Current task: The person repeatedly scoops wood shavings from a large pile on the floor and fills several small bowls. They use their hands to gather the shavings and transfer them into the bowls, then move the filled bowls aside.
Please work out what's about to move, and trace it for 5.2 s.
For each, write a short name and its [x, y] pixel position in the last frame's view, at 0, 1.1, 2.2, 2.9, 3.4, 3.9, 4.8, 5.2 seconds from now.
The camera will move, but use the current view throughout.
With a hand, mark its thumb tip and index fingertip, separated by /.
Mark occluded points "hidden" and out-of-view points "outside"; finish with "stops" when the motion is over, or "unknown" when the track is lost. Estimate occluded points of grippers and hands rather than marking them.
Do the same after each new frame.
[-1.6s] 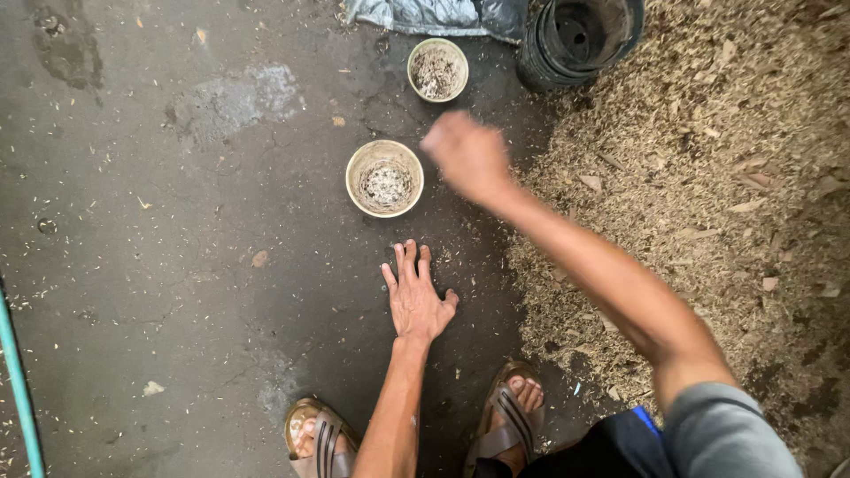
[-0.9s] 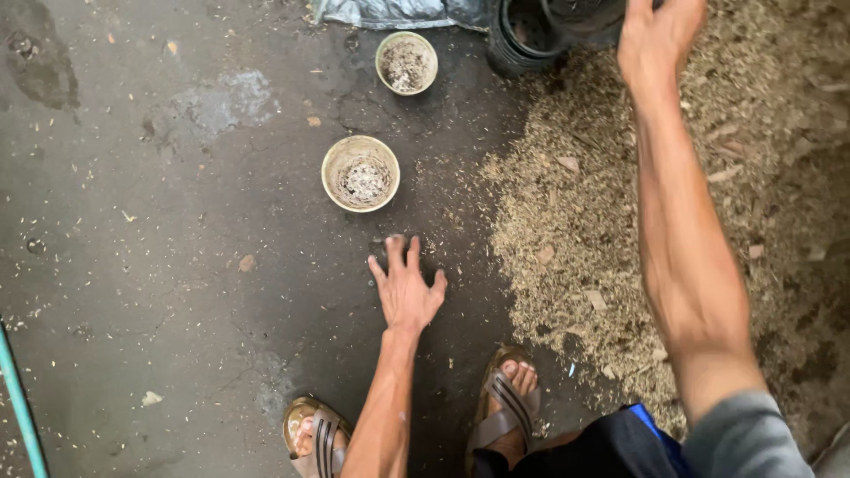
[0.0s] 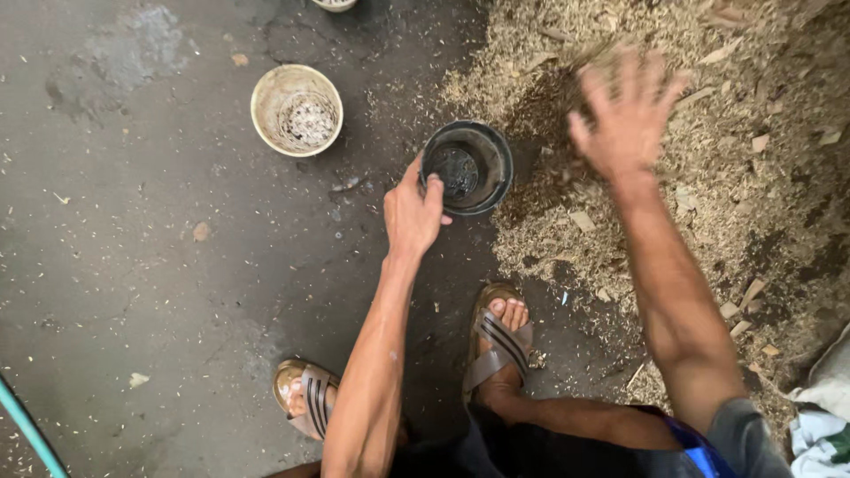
black plastic pot: [466, 167] [456, 159] [447, 157] [563, 114] [567, 106] [455, 136] [450, 146] [451, 147]
left hand: [434, 176]/[421, 149] [418, 163]/[411, 147] [414, 157]/[408, 146] [471, 148]/[467, 81] [455, 102]/[475, 75] [418, 148]/[403, 123] [411, 145]/[404, 132] [410, 144]/[403, 134]
right hand: [571, 116]/[591, 61] [638, 124]/[655, 110] [478, 114]/[483, 107] [581, 123]/[589, 101] [576, 127]/[588, 91] [538, 139]/[553, 85] [608, 77]/[607, 71] [530, 95]/[548, 63]

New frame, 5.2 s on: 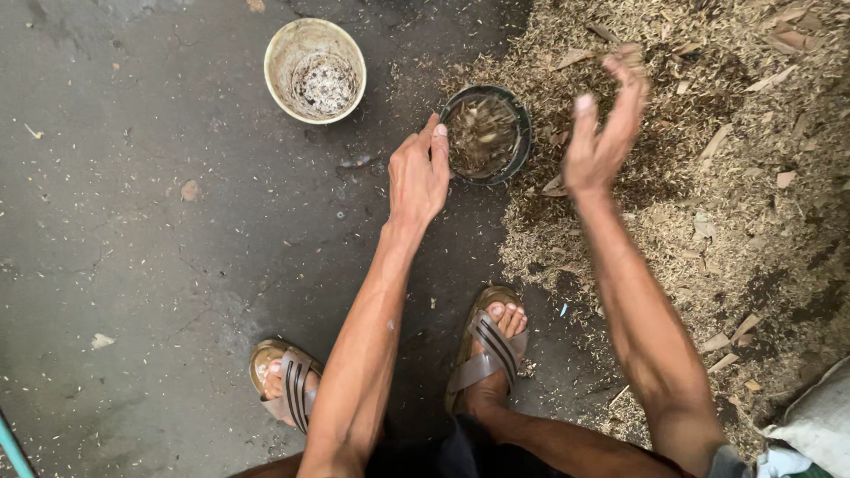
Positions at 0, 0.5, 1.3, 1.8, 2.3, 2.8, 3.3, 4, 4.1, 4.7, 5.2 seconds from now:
black plastic pot: [483, 135] [487, 135] [477, 132] [479, 128] [480, 130] [487, 131] [490, 128] [489, 132] [491, 130] [496, 122] [499, 126]
left hand: [439, 127]/[431, 114] [446, 131]/[437, 116] [440, 126]/[433, 115] [444, 130]/[434, 116] [444, 131]/[438, 118] [447, 139]/[443, 119] [453, 139]/[444, 120] [449, 137]/[446, 119] [448, 137]/[447, 119] [444, 140]/[448, 121] [469, 138]/[453, 102]
right hand: [578, 90]/[601, 57] [555, 182]/[575, 150] [552, 91]/[567, 67] [471, 159]/[459, 128] [471, 167]/[465, 156] [557, 149]/[589, 118] [560, 165]/[569, 150] [477, 137]/[479, 94] [471, 153]/[466, 111] [476, 157]/[449, 126] [590, 112]/[623, 91]

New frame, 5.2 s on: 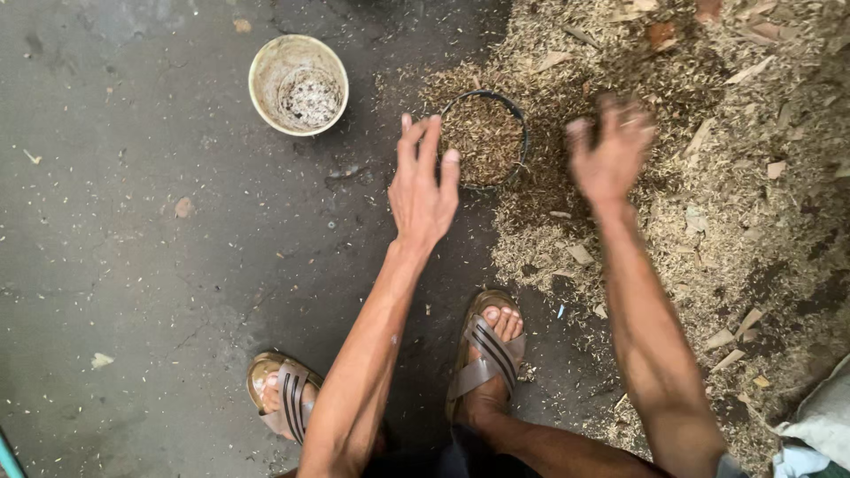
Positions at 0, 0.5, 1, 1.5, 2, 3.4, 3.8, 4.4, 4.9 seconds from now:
left hand: [452, 150]/[435, 115] [480, 152]/[489, 124] [430, 144]/[414, 107] [422, 157]/[427, 126] [431, 156]/[429, 124] [474, 166]/[464, 110] [450, 148]/[435, 96] [442, 136]/[424, 102] [438, 125]/[434, 104]
right hand: [575, 118]/[605, 96] [542, 177]/[550, 158] [494, 124]/[508, 92] [437, 172]/[431, 126] [511, 186]/[497, 171] [491, 164]/[492, 103] [462, 170]/[459, 113] [554, 136]/[564, 103] [518, 122]/[518, 95]

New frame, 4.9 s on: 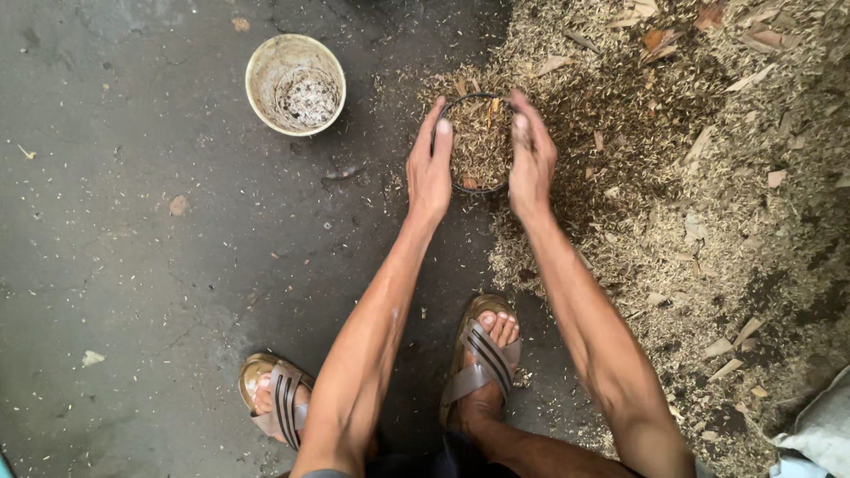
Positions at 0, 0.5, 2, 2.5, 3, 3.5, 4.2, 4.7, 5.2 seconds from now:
black plastic pot: [478, 143] [479, 142] [478, 136] [479, 140] [498, 143] [318, 190] [193, 137] outside outside
left hand: [441, 124]/[438, 102] [466, 98]/[457, 88] [435, 126]/[436, 104] [428, 124]/[434, 103] [408, 124]/[426, 101] [249, 212]/[276, 190] [295, 323]/[295, 312] [77, 429]/[2, 401] [108, 438]/[12, 420]
right hand: [522, 122]/[522, 95] [486, 105]/[482, 93] [511, 125]/[514, 105] [476, 150]/[479, 104] [544, 140]/[531, 141] [323, 175]/[332, 177] [176, 133]/[210, 133] outside outside

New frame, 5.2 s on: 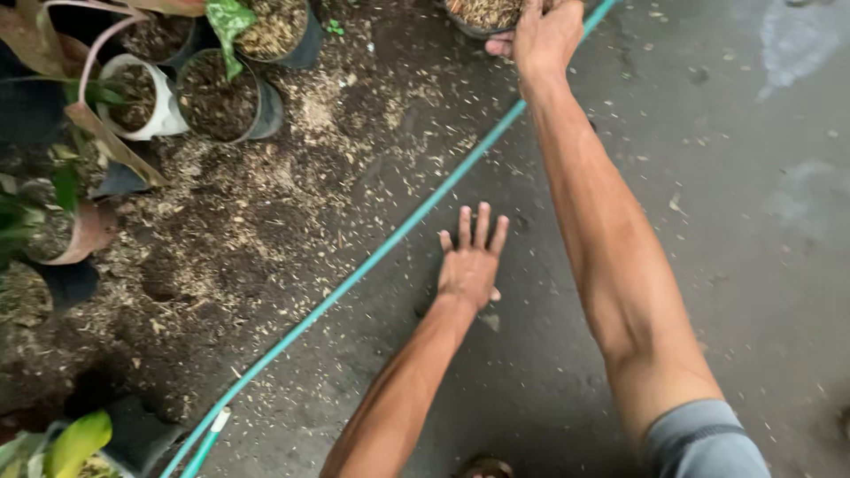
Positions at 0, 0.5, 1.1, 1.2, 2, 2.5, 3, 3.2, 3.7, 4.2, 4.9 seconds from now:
black plastic pot: [486, 13] [450, 2] hidden hidden hidden hidden hidden hidden hidden hidden hidden
left hand: [496, 297]/[501, 215] [490, 303]/[497, 222] [509, 280]/[527, 198] [512, 266]/[532, 183] outside outside outside outside outside outside outside
right hand: outside/[526, 4] outside [749, 220]/[752, 183] outside outside outside outside outside outside outside outside

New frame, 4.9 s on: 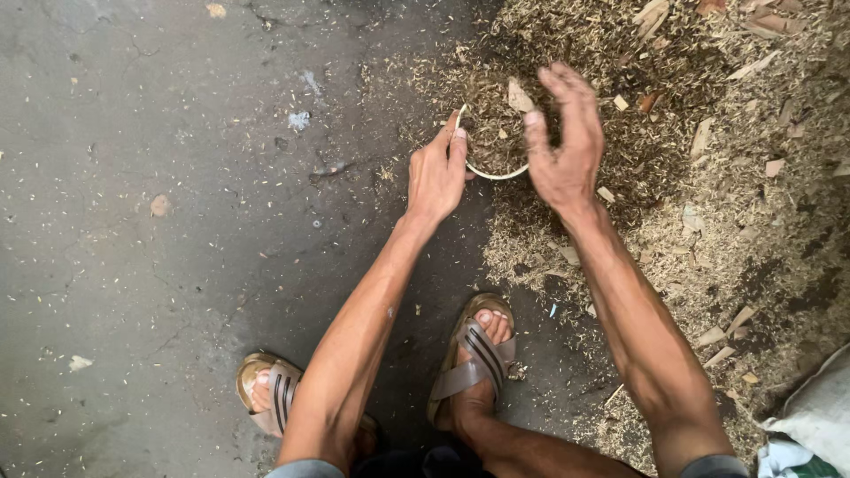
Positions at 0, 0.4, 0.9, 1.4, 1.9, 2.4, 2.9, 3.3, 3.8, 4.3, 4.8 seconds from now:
left hand: [456, 131]/[450, 107] [455, 136]/[453, 113] [463, 138]/[451, 108] [515, 156]/[529, 125] [446, 130]/[436, 98] [476, 151]/[489, 97] [463, 137]/[461, 69] [485, 150]/[483, 94] [489, 168]/[492, 117] [496, 179]/[501, 132] [503, 180]/[506, 136]
right hand: [528, 114]/[534, 84] [514, 135]/[510, 91] [581, 105]/[605, 92] [595, 148]/[592, 140] [627, 65]/[616, 50] [505, 143]/[512, 95] [473, 169]/[477, 117] [497, 151]/[506, 96] [506, 181]/[506, 138] [529, 165]/[528, 161] [586, 193]/[567, 182]

